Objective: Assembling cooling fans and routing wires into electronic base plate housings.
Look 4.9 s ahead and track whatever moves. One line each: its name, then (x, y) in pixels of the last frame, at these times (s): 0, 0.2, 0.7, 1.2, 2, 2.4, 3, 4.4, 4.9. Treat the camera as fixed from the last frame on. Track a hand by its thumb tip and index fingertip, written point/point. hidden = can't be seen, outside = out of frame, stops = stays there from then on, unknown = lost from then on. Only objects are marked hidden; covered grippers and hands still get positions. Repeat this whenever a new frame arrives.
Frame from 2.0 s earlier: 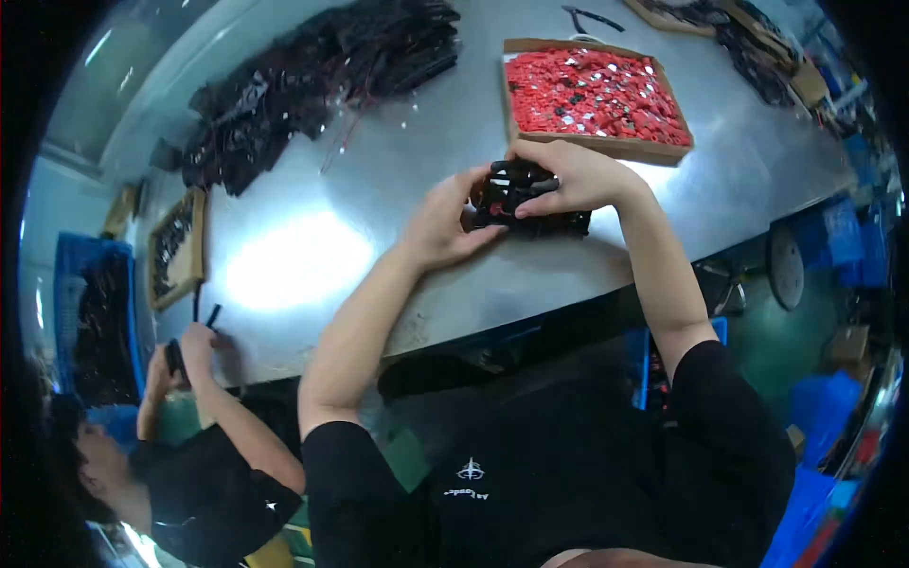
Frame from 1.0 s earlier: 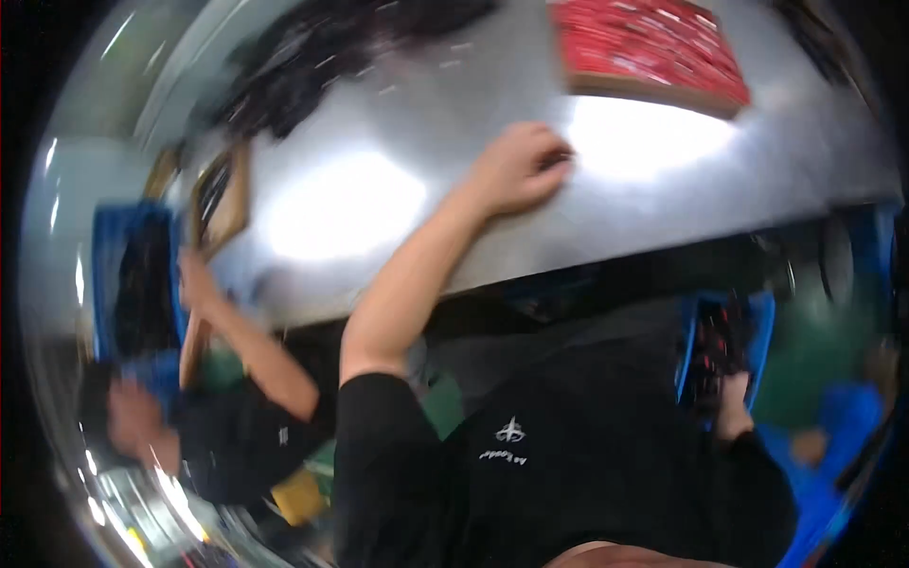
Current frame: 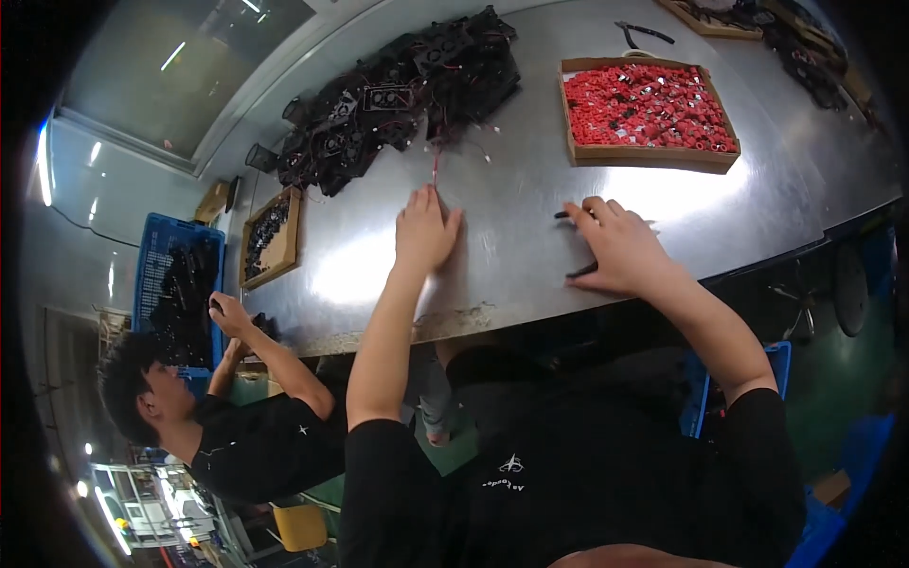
black dual-fan housing with wires: (446, 114) (445, 152) (438, 142) (459, 159) (500, 161) (500, 159) (492, 173) (488, 164) (490, 163)
black dual-fan housing with wires: (487, 82) (493, 114) (512, 136) stops
small red terminal connector: hidden hidden hidden hidden hidden (526, 149) (510, 190) (499, 196) (505, 201)
left hand: (457, 211)/(427, 187) (453, 265)/(422, 236) (440, 165)/(414, 139) (413, 138)/(478, 138) (458, 148)/(513, 142) (486, 155)/(515, 150) (468, 166)/(511, 163) (457, 159)/(498, 160) (498, 172)/(497, 161)
right hand: (570, 289)/(564, 213) (574, 255)/(582, 188) (566, 247)/(574, 197) (564, 246)/(573, 197) (654, 125)/(657, 115) (525, 160)/(525, 142) (516, 198)/(509, 184) (505, 206)/(504, 191) (511, 214)/(511, 199)

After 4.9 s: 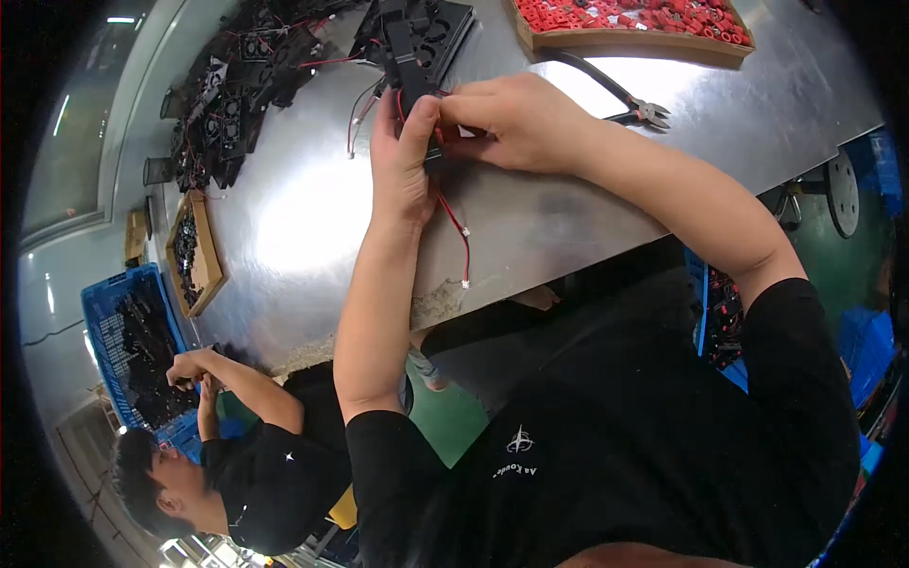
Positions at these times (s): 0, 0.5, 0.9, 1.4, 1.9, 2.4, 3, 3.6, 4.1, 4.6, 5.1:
black dual-fan housing with wires: (409, 82) (409, 84) (480, 146) (479, 146) (485, 137) (487, 144) (481, 146) (497, 124) (534, 95) (507, 119) (520, 105)
small red terminal connector: (443, 131) (440, 133) (453, 148) (468, 167) (471, 158) (472, 166) hidden hidden hidden hidden (476, 140)
left hand: (423, 93)/(419, 75) (431, 100)/(412, 80) (507, 183)/(460, 108) (393, 115)/(390, 106) (438, 164)/(430, 116) (427, 101)/(432, 90) (487, 176)/(476, 97) (511, 154)/(479, 98) (518, 133)/(487, 86) (491, 160)/(462, 104) (506, 142)/(474, 86)
right hand: (457, 146)/(451, 125) (473, 107)/(462, 80) (461, 122)/(446, 103) (460, 127)/(478, 102) (462, 117)/(490, 101) (467, 138)/(480, 94) (468, 149)/(488, 105) (485, 96)/(484, 60) unknown

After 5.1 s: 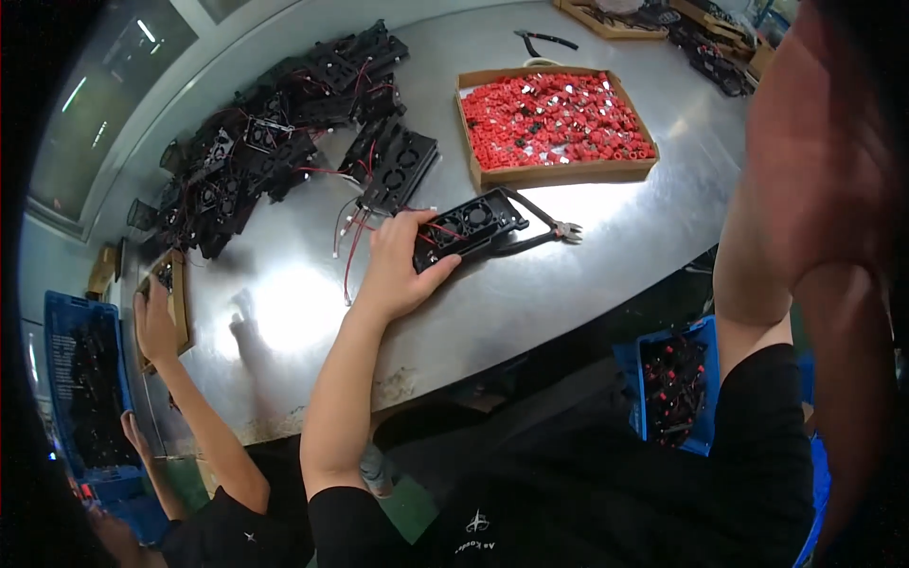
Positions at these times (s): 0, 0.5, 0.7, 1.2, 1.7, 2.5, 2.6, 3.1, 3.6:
black dual-fan housing with wires: (466, 230) (466, 231) (463, 233) (467, 242) (482, 269) stops
small red terminal connector: (430, 257) (432, 258) (431, 259) (433, 269) (442, 292) stops
small red terminal connector: hidden hidden hidden (535, 149) (465, 209) stops
left hand: (454, 260)/(433, 213) (451, 264)/(434, 214) (448, 267)/(429, 218) (456, 278)/(435, 227) (465, 307)/(452, 249) stops
right hand: (706, 148)/(697, 59) (494, 134)/(486, 118) (498, 155)/(496, 145) (502, 150)/(499, 137) (475, 189)/(469, 178) (482, 210)/(476, 194) (484, 208)/(479, 194) (483, 190)/(487, 186) (510, 135)/(485, 112)

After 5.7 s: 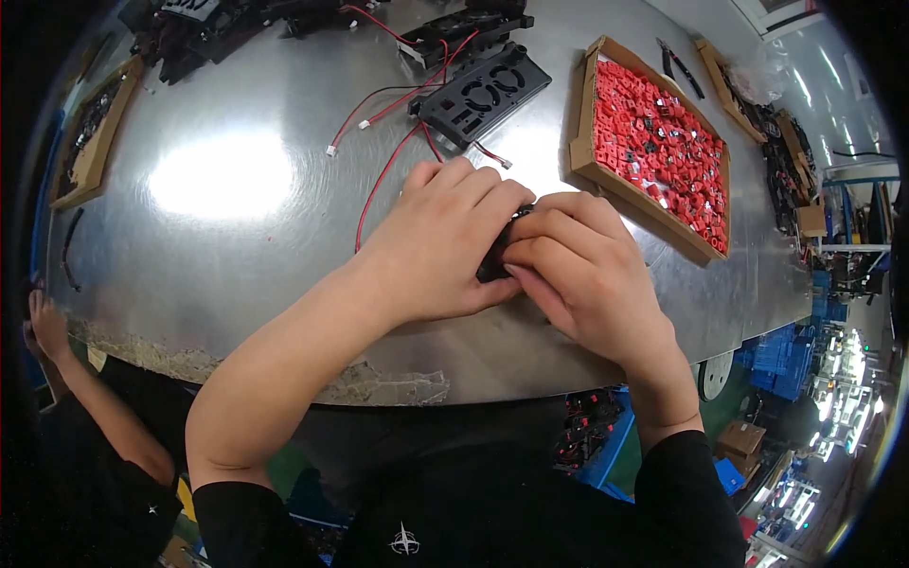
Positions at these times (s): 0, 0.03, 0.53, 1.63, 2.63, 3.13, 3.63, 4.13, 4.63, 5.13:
black dual-fan housing with wires: (508, 244) (510, 244) (548, 239) (531, 221) (521, 221) (515, 220) (507, 265) (475, 253) (454, 280) (460, 282)
small red terminal connector: hidden hidden (497, 251) (484, 225) hidden hidden hidden hidden hidden hidden
left hand: (508, 276)/(522, 203) (508, 276)/(521, 203) (505, 275)/(521, 196) (481, 260)/(479, 211) (474, 269)/(474, 226) (477, 261)/(463, 233) (473, 223)/(455, 225) (475, 235)/(465, 192) (461, 268)/(476, 230) (463, 282)/(481, 253)
right hand: (526, 275)/(523, 256) (525, 275)/(520, 256) (536, 303)/(511, 254) (530, 266)/(537, 180) (521, 263)/(532, 183) (517, 263)/(531, 185) (521, 239)/(535, 231) (507, 253)/(523, 243) (507, 284)/(496, 208) (497, 287)/(492, 221)

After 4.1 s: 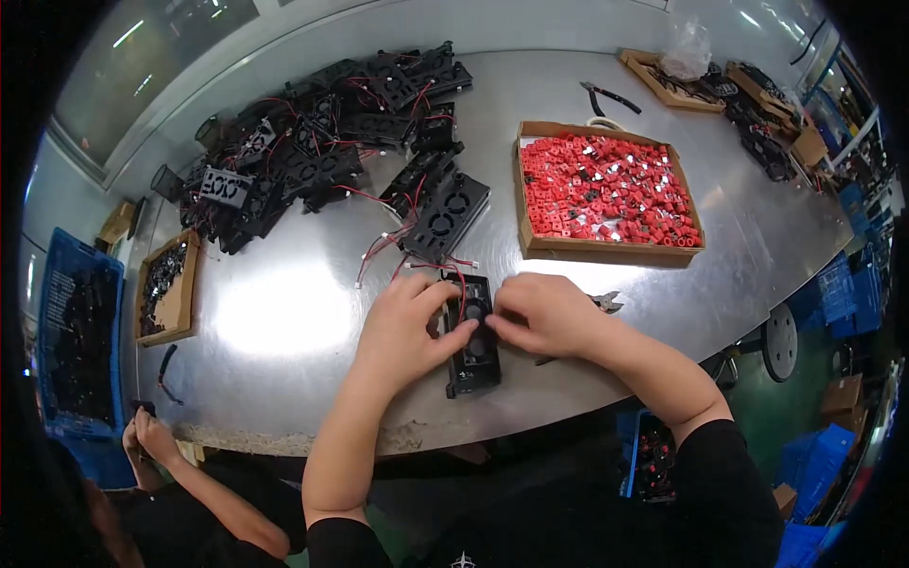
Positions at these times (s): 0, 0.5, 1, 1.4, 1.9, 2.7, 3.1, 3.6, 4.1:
black dual-fan housing with wires: (472, 334) (462, 355) (464, 355) (471, 342) (472, 342) (454, 335) stops
black dual-fan housing with wires: (447, 217) (447, 217) (447, 217) (447, 217) (447, 217) (485, 224) (471, 212) stops
left hand: (467, 321)/(451, 295) (464, 346)/(468, 318) (463, 354)/(468, 332) (477, 353)/(452, 335) (482, 358)/(479, 323) (477, 343)/(461, 324) (476, 351)/(460, 328) (471, 345)/(460, 326) (472, 332)/(459, 325)
right hand: (495, 326)/(507, 316) (506, 349)/(473, 299) (499, 353)/(475, 308) (496, 359)/(488, 309) (508, 356)/(490, 307) (526, 330)/(507, 291) (518, 277)/(510, 255) (550, 359)/(553, 350) (488, 394)/(508, 375)

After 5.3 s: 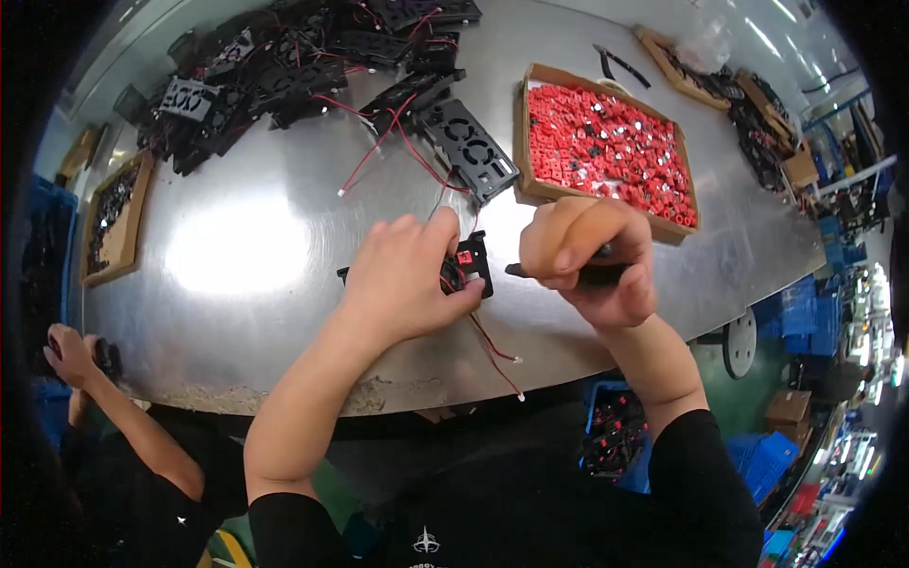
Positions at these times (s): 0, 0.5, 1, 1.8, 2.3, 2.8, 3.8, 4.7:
black dual-fan housing with wires: (433, 274) (435, 283) (458, 264) (464, 270) (460, 270) (459, 270) (468, 273) (471, 273)
black-handled cutting pliers: (582, 270) (494, 267) (564, 230) (569, 223) (561, 246) (555, 240) (584, 218) (563, 212)
small red terminal connector: (464, 258) (473, 250) (483, 242) (486, 250) (487, 250) hidden hidden hidden
left hand: (464, 281)/(444, 249) (464, 294)/(460, 256) (449, 255)/(460, 233) (481, 300)/(470, 241) (478, 294)/(475, 244) (483, 290)/(472, 241) (494, 300)/(472, 251) (487, 298)/(470, 252)
right hand: (652, 275)/(562, 256) (482, 285)/(449, 260) (596, 222)/(541, 227) (637, 201)/(555, 214) (599, 240)/(536, 238) (608, 231)/(527, 216) (701, 214)/(546, 195) (713, 245)/(510, 169)

